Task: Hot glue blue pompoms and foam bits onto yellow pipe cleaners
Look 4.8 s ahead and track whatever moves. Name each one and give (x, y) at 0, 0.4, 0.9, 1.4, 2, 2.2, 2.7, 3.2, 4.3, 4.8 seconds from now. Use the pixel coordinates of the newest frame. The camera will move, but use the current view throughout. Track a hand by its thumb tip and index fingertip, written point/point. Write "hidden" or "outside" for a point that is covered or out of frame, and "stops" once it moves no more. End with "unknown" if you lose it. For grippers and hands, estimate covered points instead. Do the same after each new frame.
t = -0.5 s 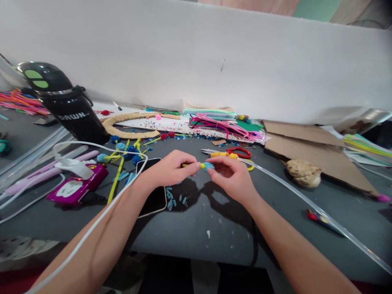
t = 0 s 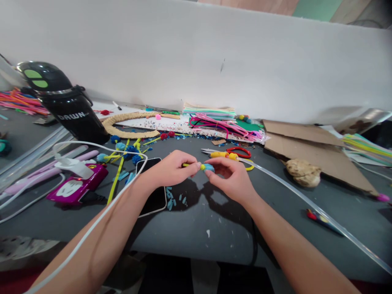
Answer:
light blue flower bud on yellow stem: (205, 167) (205, 169) (205, 169) (205, 169) (205, 170) (205, 167) (206, 168) (205, 170) (207, 154) (205, 159)
left hand: (202, 166)/(190, 178) (202, 168)/(190, 179) (202, 168)/(190, 180) (201, 167)/(189, 179) (202, 168)/(190, 180) (201, 164)/(190, 177) (202, 164)/(191, 178) (203, 165)/(190, 179) (201, 156)/(201, 161) (199, 161)/(198, 165)
right hand: (206, 175)/(205, 165) (206, 174)/(204, 167) (206, 174)/(204, 168) (208, 173)/(204, 167) (207, 173)/(205, 168) (209, 172)/(204, 163) (206, 173)/(204, 166) (207, 174)/(204, 168) (209, 167)/(211, 148) (210, 165)/(209, 155)

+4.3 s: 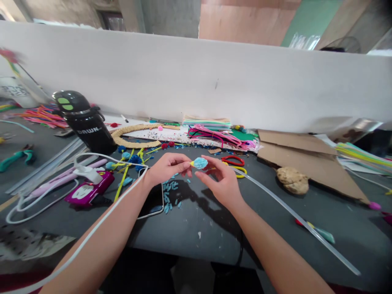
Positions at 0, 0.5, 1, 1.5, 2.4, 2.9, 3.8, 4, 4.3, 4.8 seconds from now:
light blue flower bud on yellow stem: (198, 163) (197, 167) (199, 166) (203, 167) (189, 178) (206, 188) (165, 154) (154, 156) (155, 158) (157, 160)
left hand: (192, 165)/(193, 169) (191, 169)/(192, 172) (191, 169)/(190, 173) (191, 173)/(192, 178) (186, 210)/(185, 203) (206, 223)/(202, 218) (215, 235)/(207, 246) (234, 273)/(228, 262) (240, 289)/(240, 266) (241, 285)/(235, 266)
right hand: (198, 174)/(201, 158) (200, 173)/(199, 164) (204, 172)/(203, 164) (206, 169)/(205, 164) (196, 207)/(187, 194) (202, 229)/(195, 208) (169, 160)/(171, 155) (160, 158)/(161, 152) unknown

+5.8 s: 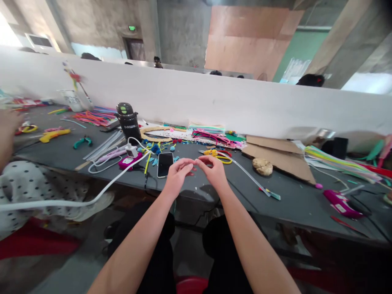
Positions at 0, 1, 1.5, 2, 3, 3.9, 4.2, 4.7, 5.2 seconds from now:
left hand: (193, 164)/(195, 163) (198, 167)/(200, 160) (206, 179)/(213, 175) (196, 172)/(197, 169) (198, 172)/(197, 168) (203, 167)/(198, 169) (203, 168)/(200, 169) (198, 163)/(203, 164) (192, 160)/(205, 167)
right hand: (197, 159)/(197, 159) (207, 166)/(210, 185) (212, 167)/(226, 215) (203, 167)/(213, 196) (199, 168)/(198, 171) (200, 167)/(201, 171) (200, 167)/(200, 170) (209, 164)/(204, 164) (208, 168)/(205, 170)

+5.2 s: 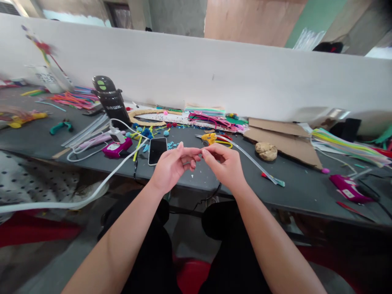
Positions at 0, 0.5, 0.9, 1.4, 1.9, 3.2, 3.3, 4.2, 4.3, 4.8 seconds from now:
left hand: (183, 143)/(200, 151) (180, 140)/(200, 145) (175, 138)/(195, 144) (176, 139)/(197, 145) (178, 139)/(198, 146) (196, 148)/(194, 151) (196, 147)/(194, 152) (202, 148)/(201, 154) (201, 148)/(200, 156) (206, 150)/(206, 156)
right hand: (204, 152)/(200, 156) (212, 146)/(209, 151) (205, 147)/(202, 156) (199, 149)/(198, 152) (200, 148)/(197, 150) (193, 149)/(197, 148) (196, 147)/(198, 148) (200, 152)/(198, 154) (200, 153)/(199, 155) (208, 155)/(204, 158)

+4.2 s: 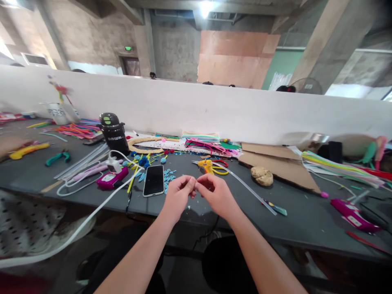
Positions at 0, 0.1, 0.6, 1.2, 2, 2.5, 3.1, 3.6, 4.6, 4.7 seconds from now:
long yellow pipe cleaner: (132, 180) (132, 180) (132, 180) (132, 180) (120, 172) (156, 168) (212, 169) (135, 143) (140, 147) (153, 151)
left hand: (198, 179)/(198, 185) (198, 179)/(197, 187) (202, 181)/(203, 187) (168, 183)/(166, 181) (115, 185)/(114, 180) (164, 197)/(168, 191) (172, 199)/(172, 204) (172, 184)/(175, 190) (173, 182)/(175, 182) (174, 185)/(178, 184)
right hand: (196, 184)/(195, 185) (196, 185)/(195, 187) (204, 186)/(200, 189) (203, 186)/(204, 193) (187, 190)/(195, 202) (190, 184)/(188, 193) (203, 182)/(200, 169) (209, 171)/(197, 161) (196, 187)/(195, 169) (190, 198)/(187, 174)

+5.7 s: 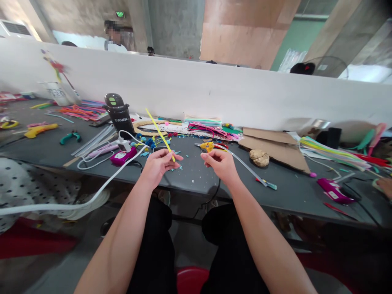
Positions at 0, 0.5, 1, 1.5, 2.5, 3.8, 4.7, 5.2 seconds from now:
long yellow pipe cleaner: (160, 134) (164, 135) (166, 135) (170, 135) (185, 140) (172, 129) (255, 120) (160, 135)
left hand: (176, 153)/(176, 157) (181, 152)/(180, 155) (182, 153)/(180, 155) (184, 153)/(184, 157) (182, 162)/(186, 159) (175, 149)/(175, 152) (219, 182)/(223, 186) (186, 152)/(186, 158)
right hand: (203, 155)/(205, 162) (202, 162)/(204, 165) (214, 148)/(193, 149) (200, 156)/(194, 162) (232, 143)/(197, 141) (223, 142)/(202, 142) (244, 141)/(223, 138) (227, 141)/(205, 141)

